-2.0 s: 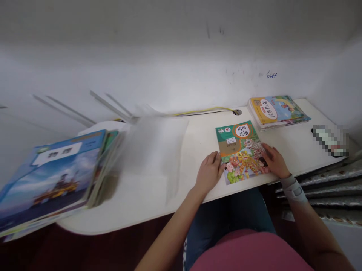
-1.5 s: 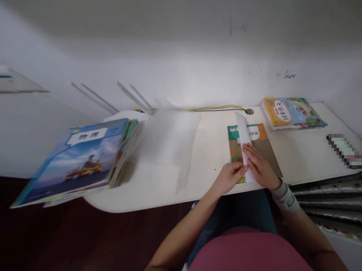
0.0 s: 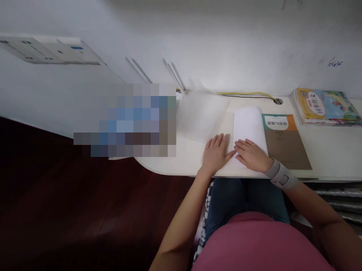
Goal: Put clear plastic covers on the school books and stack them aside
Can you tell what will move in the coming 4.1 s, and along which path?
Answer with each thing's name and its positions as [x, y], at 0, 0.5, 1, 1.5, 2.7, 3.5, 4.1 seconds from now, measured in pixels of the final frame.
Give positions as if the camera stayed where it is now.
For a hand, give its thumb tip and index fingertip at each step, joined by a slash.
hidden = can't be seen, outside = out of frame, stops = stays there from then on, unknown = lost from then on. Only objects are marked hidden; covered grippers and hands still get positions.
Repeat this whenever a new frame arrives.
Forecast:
left hand: [234, 151]/[227, 136] [233, 151]/[226, 137] [235, 152]/[226, 136] [235, 152]/[225, 135] [235, 153]/[228, 135] [228, 147]/[229, 137] [233, 151]/[229, 139]
right hand: [236, 156]/[232, 148] [242, 125]/[243, 114] [240, 126]/[243, 119] [241, 125]/[244, 119] [236, 129]/[236, 119] [238, 134]/[235, 122] [236, 129]/[235, 118]

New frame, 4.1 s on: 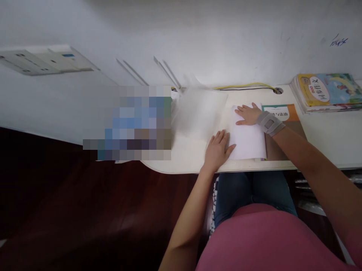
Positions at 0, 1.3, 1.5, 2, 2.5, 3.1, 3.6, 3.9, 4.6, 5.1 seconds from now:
left hand: [234, 146]/[229, 134] [237, 114]/[232, 109] [232, 111]/[231, 109] [231, 110]/[231, 108] [232, 111]/[232, 110] [257, 159]/[261, 143] [243, 157]/[254, 145] [248, 162]/[250, 147] [253, 156]/[260, 143] [268, 158]/[274, 149]
right hand: [235, 123]/[234, 111] [240, 121]/[238, 117] [239, 120]/[237, 117] [239, 121]/[236, 118] [239, 118]/[236, 118] outside [300, 138]/[299, 127] [273, 140]/[272, 127] [252, 104]/[255, 96] [254, 116]/[257, 104]

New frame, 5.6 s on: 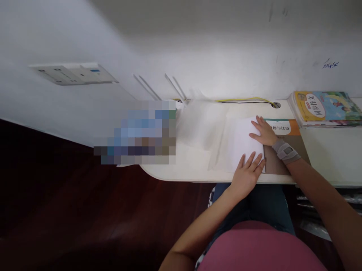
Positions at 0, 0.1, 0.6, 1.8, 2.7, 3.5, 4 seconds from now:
left hand: [258, 172]/[265, 161] [256, 171]/[263, 162] [256, 172]/[261, 161] [267, 163]/[264, 149] [222, 155]/[216, 143] [214, 157]/[216, 149] [216, 157]/[215, 150]
right hand: [249, 134]/[251, 122] [248, 135]/[250, 122] [248, 135]/[252, 121] [253, 130]/[251, 121] [249, 147]/[251, 130] [252, 156]/[253, 136] [243, 131]/[250, 119]

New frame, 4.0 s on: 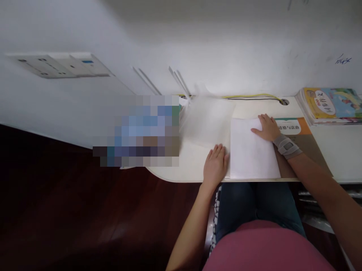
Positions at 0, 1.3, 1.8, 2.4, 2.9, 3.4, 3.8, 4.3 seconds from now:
green illustrated school book: [276, 148] [281, 150] [279, 146] [282, 147] [284, 148] [283, 149] [283, 148] [286, 148]
clear plastic book cover: [269, 148] [268, 157] [283, 144] [288, 144] [287, 146] [284, 147] [284, 147] [290, 145]
left hand: [227, 155]/[224, 148] [254, 143]/[247, 123] [262, 131]/[251, 115] [258, 133]/[256, 133] [259, 130]/[256, 133] [262, 129]/[259, 132] [265, 135]/[261, 132] [269, 142]/[272, 135]
right hand: [252, 128]/[258, 116] [270, 174]/[268, 154] [298, 157]/[289, 149] [308, 108]/[302, 107] [270, 118]/[269, 122] [268, 122]/[266, 124] [270, 122]/[270, 124] [284, 139]/[277, 130]

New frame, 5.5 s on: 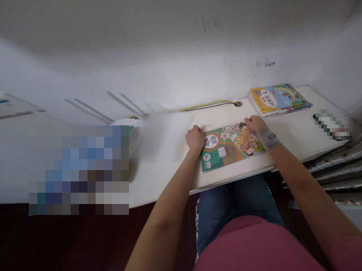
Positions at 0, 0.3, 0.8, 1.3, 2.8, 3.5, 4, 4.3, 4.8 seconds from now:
clear plastic book cover: [231, 144] [230, 144] [233, 143] [232, 144] [229, 149] [227, 149] [226, 146] [224, 146] [227, 149]
left hand: [201, 130]/[200, 131] [202, 130]/[201, 130] [225, 132]/[221, 128] [227, 138]/[224, 128] [228, 141]/[224, 131] [199, 137]/[195, 131] [203, 131]/[202, 131] [201, 130]/[200, 133] [204, 132]/[201, 140]
right hand: [247, 119]/[249, 124] [246, 118]/[246, 117] [247, 120]/[245, 116] [218, 131]/[218, 130] [228, 139]/[225, 129] [240, 132]/[238, 127] [241, 128]/[239, 124] [244, 124]/[246, 128] [244, 123]/[251, 130]

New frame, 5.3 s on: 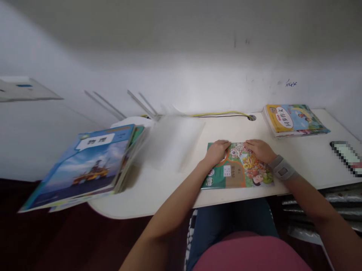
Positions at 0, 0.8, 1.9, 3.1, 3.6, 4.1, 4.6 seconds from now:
green illustrated school book: [237, 164] [238, 163] [260, 122] hidden [294, 120] stops
clear plastic book cover: [237, 164] [238, 163] [260, 122] hidden [294, 120] stops
left hand: [227, 148]/[232, 145] [221, 141]/[216, 142] [234, 124]/[238, 125] unknown
right hand: [250, 149]/[243, 145] [255, 150]/[254, 142] [257, 146]/[256, 141] [260, 145]/[257, 143] [262, 147]/[258, 143] [263, 147]/[259, 143] [244, 158]/[245, 146]

